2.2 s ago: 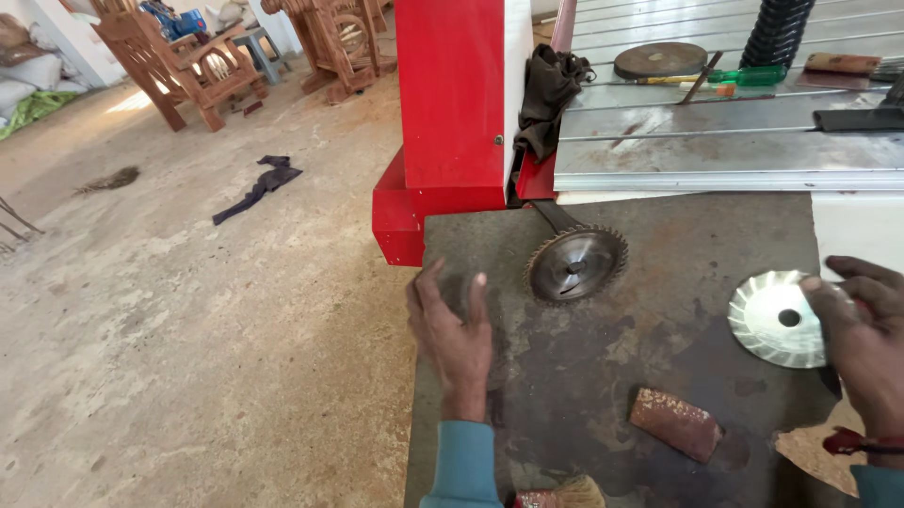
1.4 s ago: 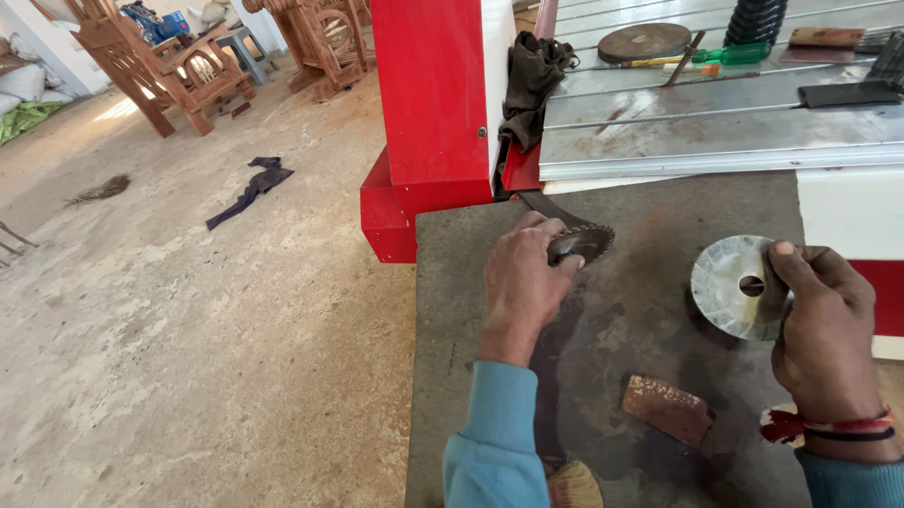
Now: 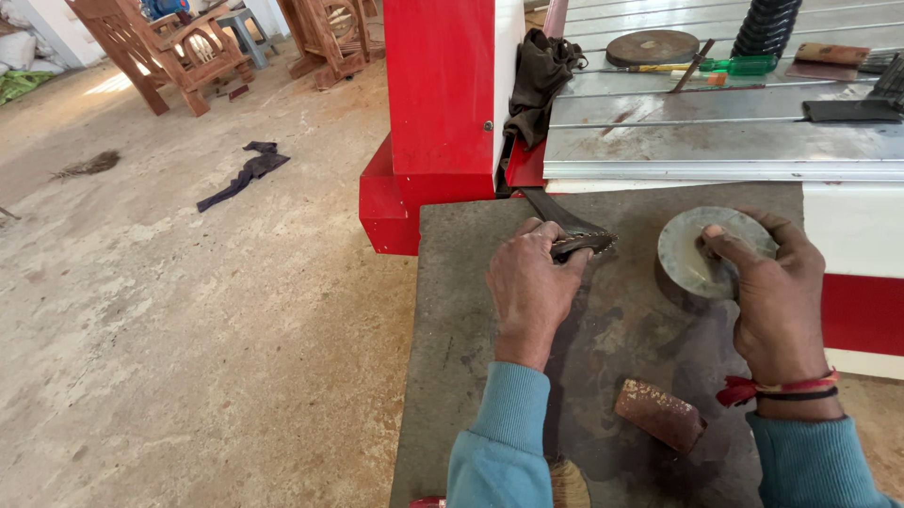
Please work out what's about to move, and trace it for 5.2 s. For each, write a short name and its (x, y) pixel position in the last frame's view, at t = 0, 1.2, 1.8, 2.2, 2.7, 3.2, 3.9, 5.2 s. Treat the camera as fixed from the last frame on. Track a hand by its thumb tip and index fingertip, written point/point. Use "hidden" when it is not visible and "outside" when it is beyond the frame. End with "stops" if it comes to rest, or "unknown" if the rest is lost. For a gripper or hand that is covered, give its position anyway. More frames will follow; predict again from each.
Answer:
shiny silver grinding disc: (715, 251) (697, 265) (684, 267) (677, 266) (681, 251) (676, 246) (663, 248) (659, 232)
right hand: (715, 236)/(733, 214) (681, 236)/(706, 219) (670, 241)/(689, 220) (660, 236)/(676, 218) (664, 224)/(682, 205) (660, 218)/(677, 195) (644, 222)/(665, 204) (653, 198)/(676, 182)

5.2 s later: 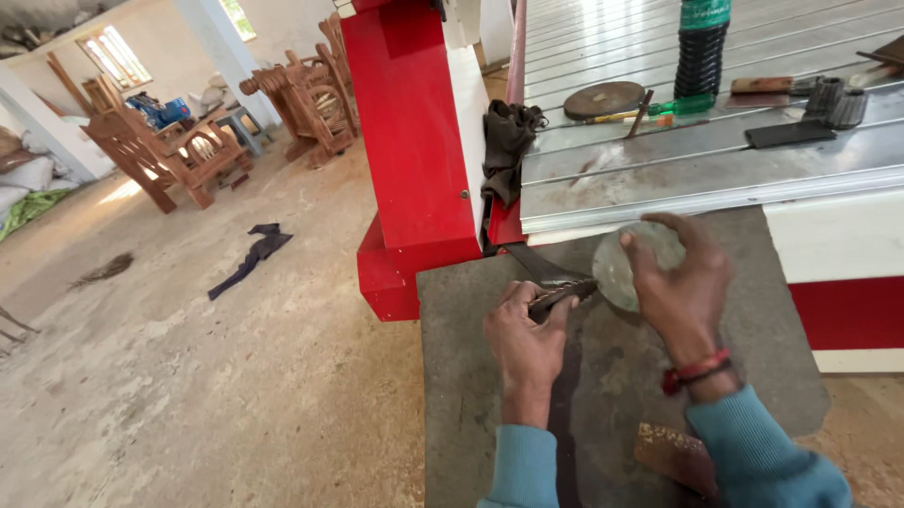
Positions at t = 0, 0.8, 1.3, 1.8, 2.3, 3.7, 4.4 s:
shiny silver grinding disc: (640, 265) (621, 240) (646, 257) (626, 235) (643, 262) (625, 239) (626, 238)
right hand: (628, 234)/(647, 217) (610, 213)/(628, 197) (636, 229)/(657, 212) (618, 210)/(637, 193) (633, 233)/(652, 216) (619, 212)/(636, 202) (620, 215)/(637, 197)

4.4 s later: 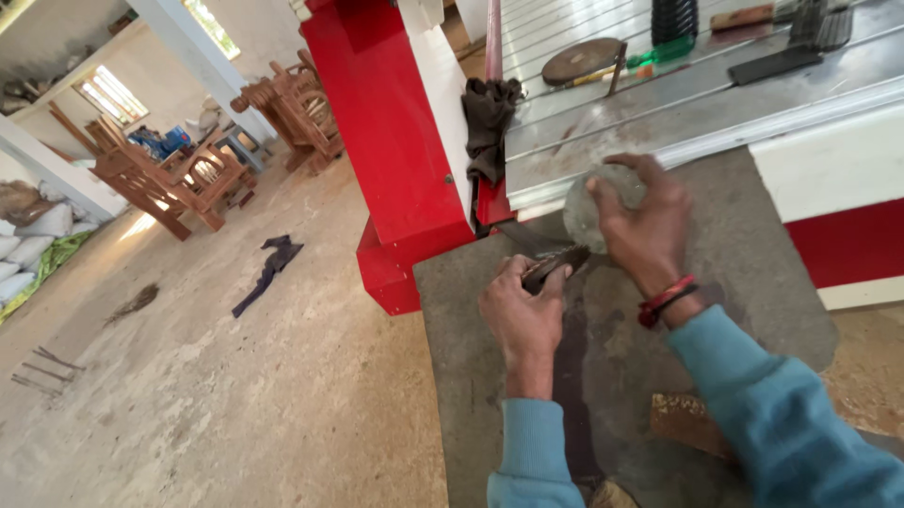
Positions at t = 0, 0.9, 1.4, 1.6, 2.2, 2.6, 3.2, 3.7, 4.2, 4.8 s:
shiny silver grinding disc: (606, 207) (625, 226) (616, 214) (626, 224) (634, 236) (627, 220) (653, 226) (634, 240) (606, 214) (616, 225)
right hand: (596, 186)/(611, 164) (616, 195)/(634, 175) (604, 186)/(623, 167) (614, 196)/(633, 179) (620, 200)/(638, 182) (616, 189)/(637, 173) (633, 208)/(646, 181) (611, 220)/(631, 198) (593, 191)/(613, 169) (603, 203)/(625, 182)

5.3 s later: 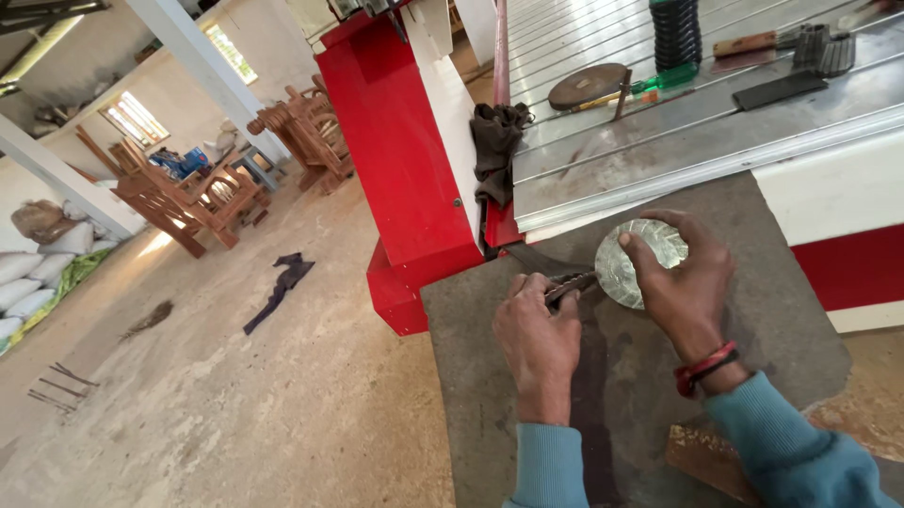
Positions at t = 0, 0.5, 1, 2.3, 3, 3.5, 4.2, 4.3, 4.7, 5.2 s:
shiny silver grinding disc: (641, 262) (622, 242) (648, 267) (648, 263) (645, 265) (635, 253) (631, 243) (634, 245) (640, 252) (637, 257)
right hand: (626, 235)/(644, 216) (611, 219)/(628, 202) (632, 240)/(652, 220) (631, 236)/(653, 217) (628, 238)/(651, 217) (622, 226)/(643, 208) (618, 216)/(639, 200) (620, 217)/(640, 200) (623, 224)/(645, 205) (624, 230)/(646, 214)

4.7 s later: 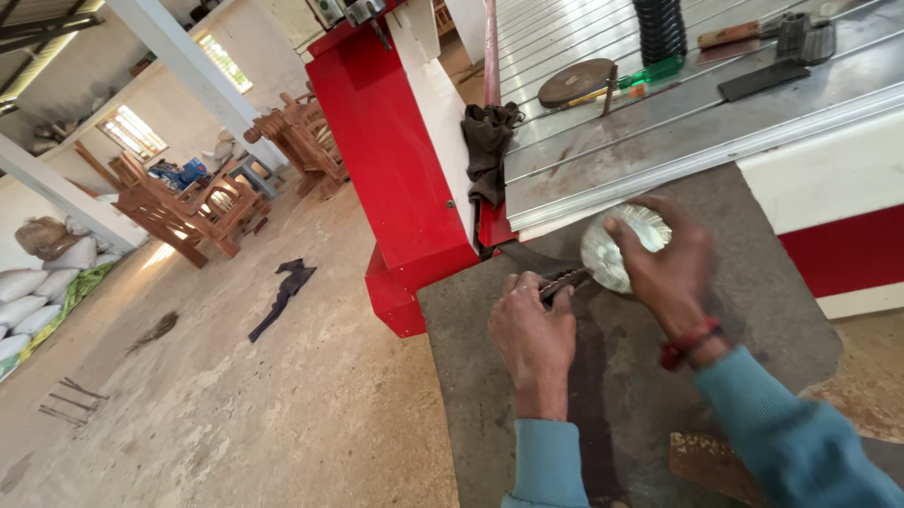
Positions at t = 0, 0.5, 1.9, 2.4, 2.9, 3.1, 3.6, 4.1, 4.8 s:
right hand: (609, 221)/(631, 201) (611, 227)/(632, 210) (613, 223)/(633, 205) (611, 221)/(631, 203) (617, 225)/(638, 208) (610, 223)/(631, 202) (611, 229)/(635, 213) (610, 227)/(628, 208) (627, 230)/(638, 211)

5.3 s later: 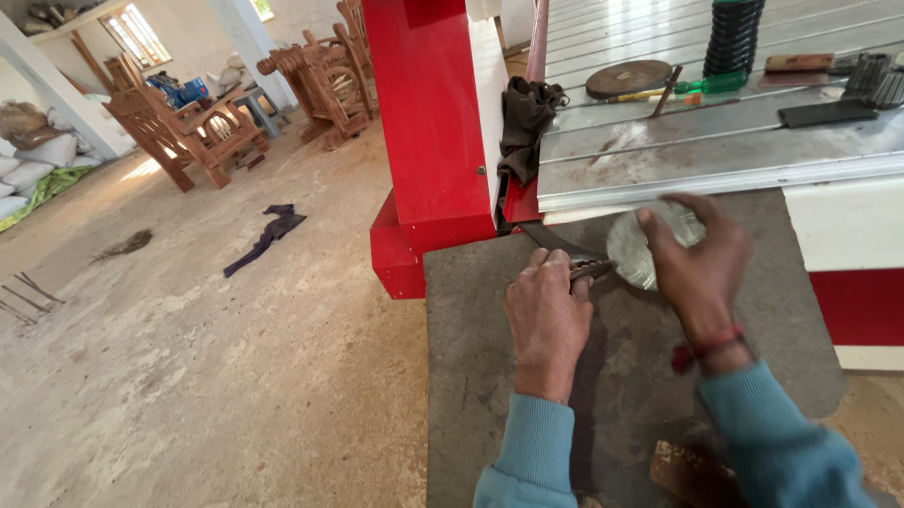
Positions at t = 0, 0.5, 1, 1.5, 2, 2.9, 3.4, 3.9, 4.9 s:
right hand: (645, 212)/(666, 198) (651, 222)/(674, 209) (648, 219)/(668, 207) (647, 213)/(666, 199) (661, 227)/(681, 216) (646, 207)/(665, 194) (656, 218)/(683, 207) (647, 208)/(665, 199) (642, 204)/(662, 192)

